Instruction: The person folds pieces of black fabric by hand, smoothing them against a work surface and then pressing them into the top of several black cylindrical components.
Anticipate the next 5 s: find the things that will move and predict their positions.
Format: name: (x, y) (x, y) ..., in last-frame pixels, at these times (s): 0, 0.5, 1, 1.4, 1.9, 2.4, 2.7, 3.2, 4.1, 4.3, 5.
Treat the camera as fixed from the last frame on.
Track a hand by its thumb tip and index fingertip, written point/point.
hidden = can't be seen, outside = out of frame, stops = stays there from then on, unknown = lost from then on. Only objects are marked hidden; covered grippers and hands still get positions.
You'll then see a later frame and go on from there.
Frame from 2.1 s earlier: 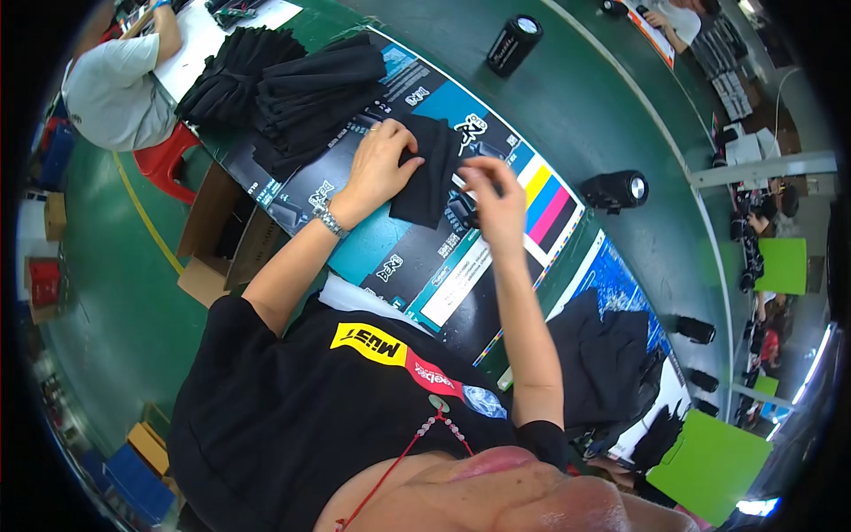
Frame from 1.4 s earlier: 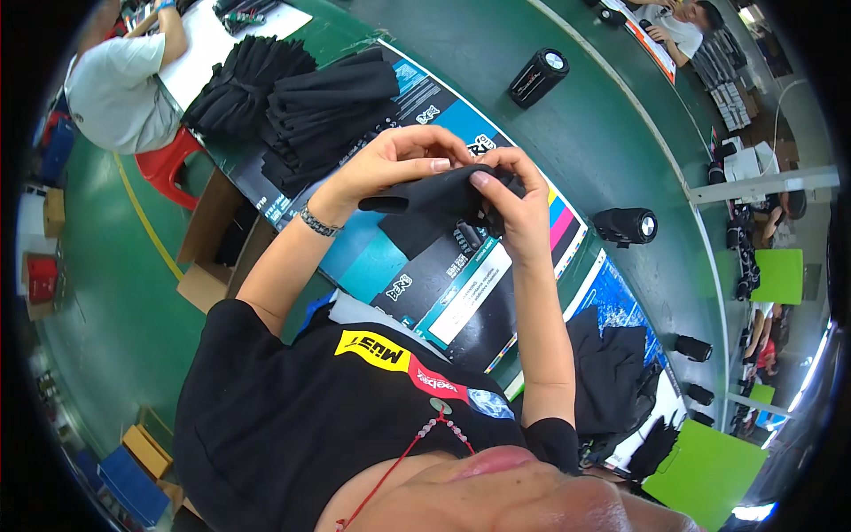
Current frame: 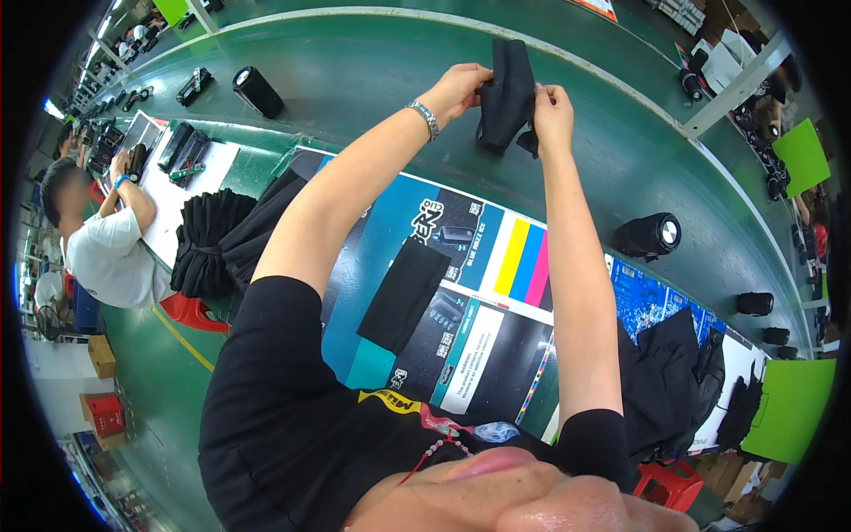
black fabric sleeve: (507, 93) (513, 111) (525, 133) (529, 149) (537, 148) (540, 174) (524, 167) (500, 170) (550, 135) (549, 151) (583, 129)
black cylindrical speaker: (495, 134) (495, 134) (523, 136) (531, 139) (530, 141) (539, 160) (521, 155) (496, 163) (545, 150) (542, 153) (560, 157)
left hand: (492, 71)/(496, 76) (496, 79)/(498, 91) (508, 107)/(517, 113) (512, 117)/(511, 113) (485, 89)/(536, 98) (502, 90)/(562, 113) (489, 105)/(542, 114) (427, 136)/(486, 121) (544, 91)/(546, 91) (562, 112)/(556, 112) (555, 65)/(556, 73)
right hand: (537, 83)/(536, 94) (538, 116)/(542, 119) (554, 128)/(549, 135) (548, 154)/(551, 160) (526, 166)/(550, 162) (544, 188)/(534, 195) (538, 180)/(530, 193) (508, 186)/(523, 184) (544, 152)/(570, 120) (545, 150)/(573, 125) (613, 183)/(615, 176)

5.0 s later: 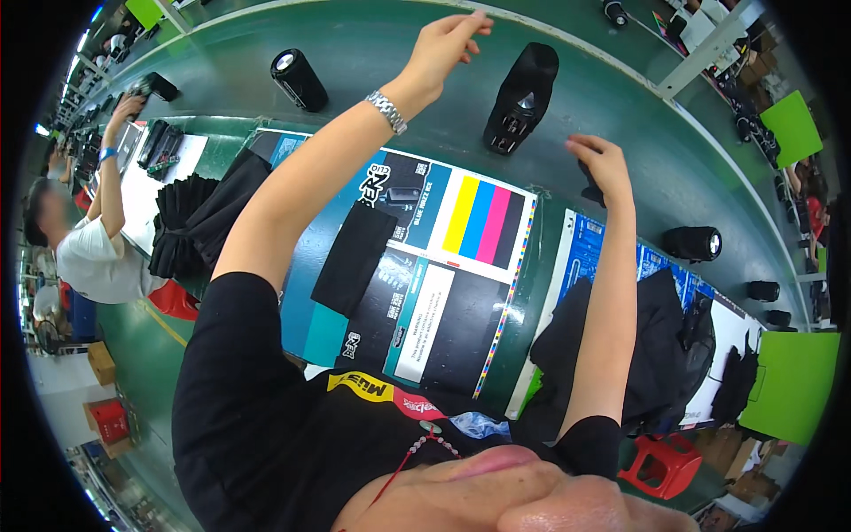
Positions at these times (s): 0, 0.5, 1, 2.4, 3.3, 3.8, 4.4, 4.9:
black fabric sleeve: (527, 82) (538, 114) (541, 142) (554, 169) stops
black cylindrical speaker: (513, 117) (532, 127) (543, 136) (556, 167) stops
black cylindrical speaker: (299, 80) (299, 80) (299, 80) (299, 80) (299, 80) (299, 80) (299, 80) (417, 106)
black fabric sleeve: hidden hidden hidden (442, 210) (401, 201) (397, 84) (435, 92) (449, 115)
left hand: (488, 22)/(495, 32) (523, 63)/(546, 90) (526, 84)/(538, 102) (396, 264)/(397, 249) (342, 170)/(370, 174) (375, 54)/(379, 51) (433, 52)/(437, 64) (434, 82)/(442, 90)
right hand: (570, 139)/(576, 134) (560, 80)/(544, 87) (575, 116)/(567, 125) (442, 182)/(403, 177) (411, 146)/(401, 153) (423, 55)/(430, 64) (451, 71)/(456, 79) (469, 100)/(467, 108)

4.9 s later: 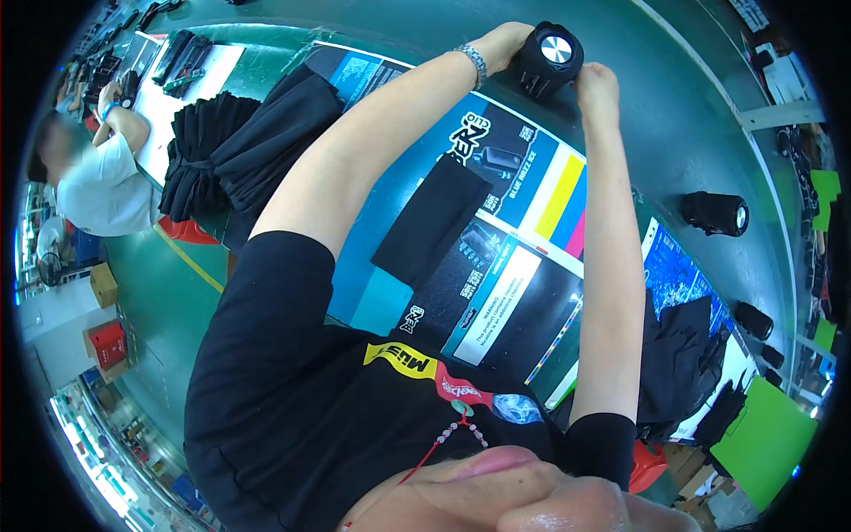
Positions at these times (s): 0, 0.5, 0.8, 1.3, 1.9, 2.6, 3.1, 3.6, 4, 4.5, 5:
black cylindrical speaker: (547, 63) (564, 64) (599, 79) (579, 60) (608, 92) (611, 103) (640, 132) (724, 268) stops
black fabric sleeve: (431, 221) (431, 221) (431, 221) (431, 221) (431, 221) (431, 221) (431, 221) (438, 216) (352, 234) (354, 217) (354, 217)
black fabric sleeve: (544, 69) (542, 68) (575, 76) (568, 49) (604, 81) (634, 80) (633, 126) (674, 179) (721, 268) stops
left hand: (545, 33)/(552, 44) (545, 7)/(557, 20) (572, 4)/(616, 44) (527, 25)/(570, 33) (621, 50)/(612, 51) (627, 2)/(635, 18) (626, 59)/(628, 85) (468, 204)/(485, 164) (392, 202)/(380, 152) (538, 340)/(588, 319) (547, 311)/(585, 272)
right hand: (577, 64)/(571, 70) (579, 81)/(580, 81) (610, 96)/(588, 77) (635, 78)/(599, 82) (602, 69)/(654, 71) (707, 93)/(658, 68) (659, 103)/(648, 90) (669, 132)/(657, 127) (670, 380)/(697, 379) (617, 367)/(638, 373) (669, 342)/(676, 334)

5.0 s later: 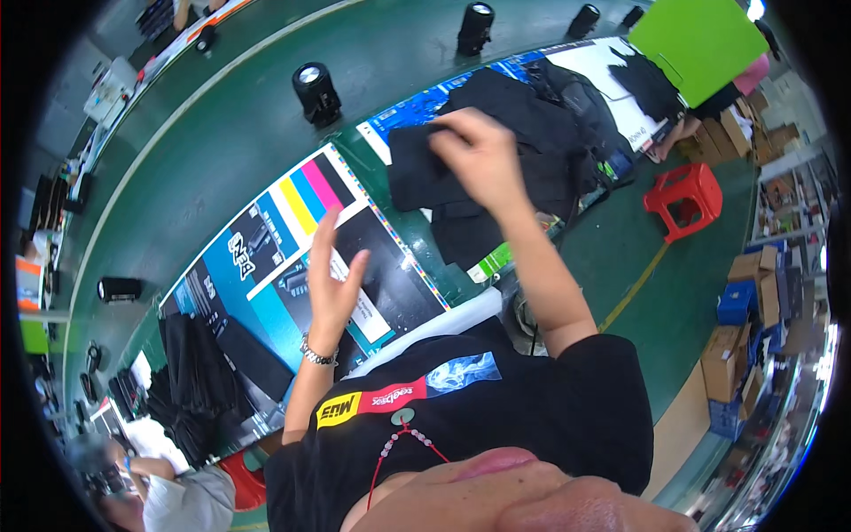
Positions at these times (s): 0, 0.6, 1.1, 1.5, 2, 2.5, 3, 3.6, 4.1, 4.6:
black fabric sleeve: (423, 153) (323, 239) (327, 233) (334, 247) (315, 227) (323, 250) (366, 293) (352, 310) (335, 290) (225, 312)
left hand: (369, 257)/(340, 214) (281, 239)/(303, 225) (324, 229)/(320, 222) (336, 235)/(332, 234) (304, 234)/(297, 222) (302, 233)/(314, 228) (353, 315)/(353, 327) (358, 327)/(355, 324) (328, 262)/(336, 261) (182, 281)/(195, 264)
right hand: (440, 141)/(436, 131) (335, 226)/(334, 223) (346, 205)/(340, 200) (338, 228)/(343, 214) (350, 210)/(348, 198) (354, 214)/(340, 211) (388, 246)/(383, 266) (359, 265)/(374, 277) (336, 243)/(324, 245) (254, 263)/(232, 251)

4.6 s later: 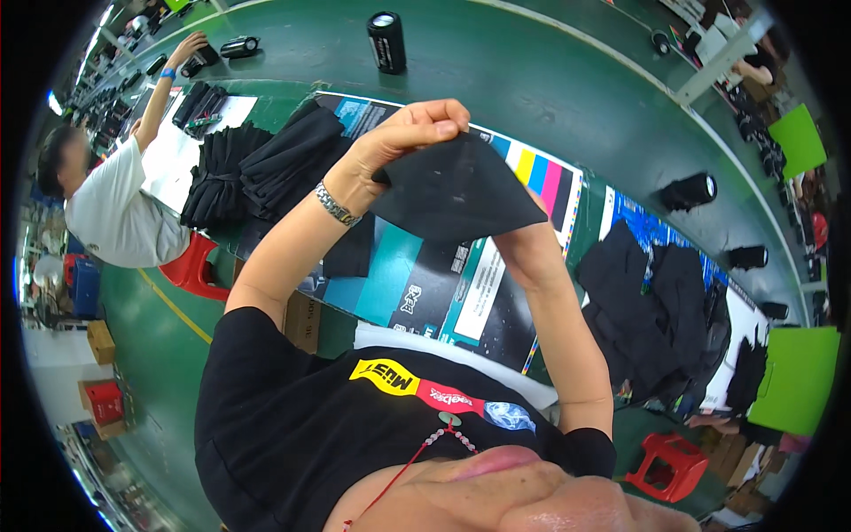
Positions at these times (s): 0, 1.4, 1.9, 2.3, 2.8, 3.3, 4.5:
black cylindrical speaker: (386, 43) (386, 43) (427, 48) (447, 45) (502, 53) (600, 98) (637, 149)
black fabric sleeve: (459, 193) (429, 47) (438, 69) (447, 66) (491, 66) (566, 97) (639, 155)
left hand: (442, 121)/(457, 125) (426, 17)/(428, 33) (431, 50)/(437, 53) (421, 20)/(443, 32) (458, 35)/(491, 37) (510, 32)/(516, 38) (547, 26)/(558, 36)
right hand: (498, 190)/(485, 157) (454, 47)/(450, 53) (465, 70)/(465, 74) (466, 71)/(468, 77) (528, 60)/(498, 74) (527, 84)/(559, 69) (601, 67)/(576, 68)

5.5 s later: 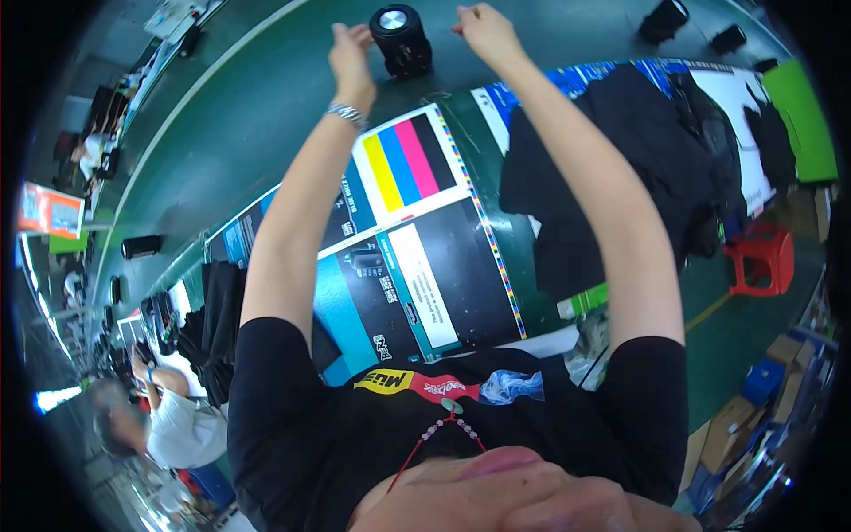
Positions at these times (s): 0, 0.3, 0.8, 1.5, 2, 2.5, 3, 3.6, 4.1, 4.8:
black fabric sleeve: (528, 166) (537, 172) (558, 167) (536, 175) (519, 174) (513, 169) (511, 174) (532, 174) (558, 187) (481, 175)
gray-green cloth: hidden (606, 322) (606, 322) (606, 311) (571, 406) (567, 389) (617, 313) stops
left hand: (346, 20)/(376, 24) (430, 114)/(432, 99) (540, 216)/(563, 188) (532, 222)/(549, 201) (518, 224)/(535, 195) (513, 224)/(531, 193) (514, 229)/(528, 193) (531, 224)/(548, 216) (538, 166)/(528, 176) (454, 163)/(447, 144)
right hand: (466, 11)/(469, 21) (550, 147)/(549, 132) (534, 302)/(541, 295) (567, 302)/(571, 302) (560, 447)/(557, 450) (596, 382)/(592, 379) (619, 346)/(614, 358) (547, 298)/(542, 300) (717, 290)/(710, 282) (592, 112)/(586, 110)

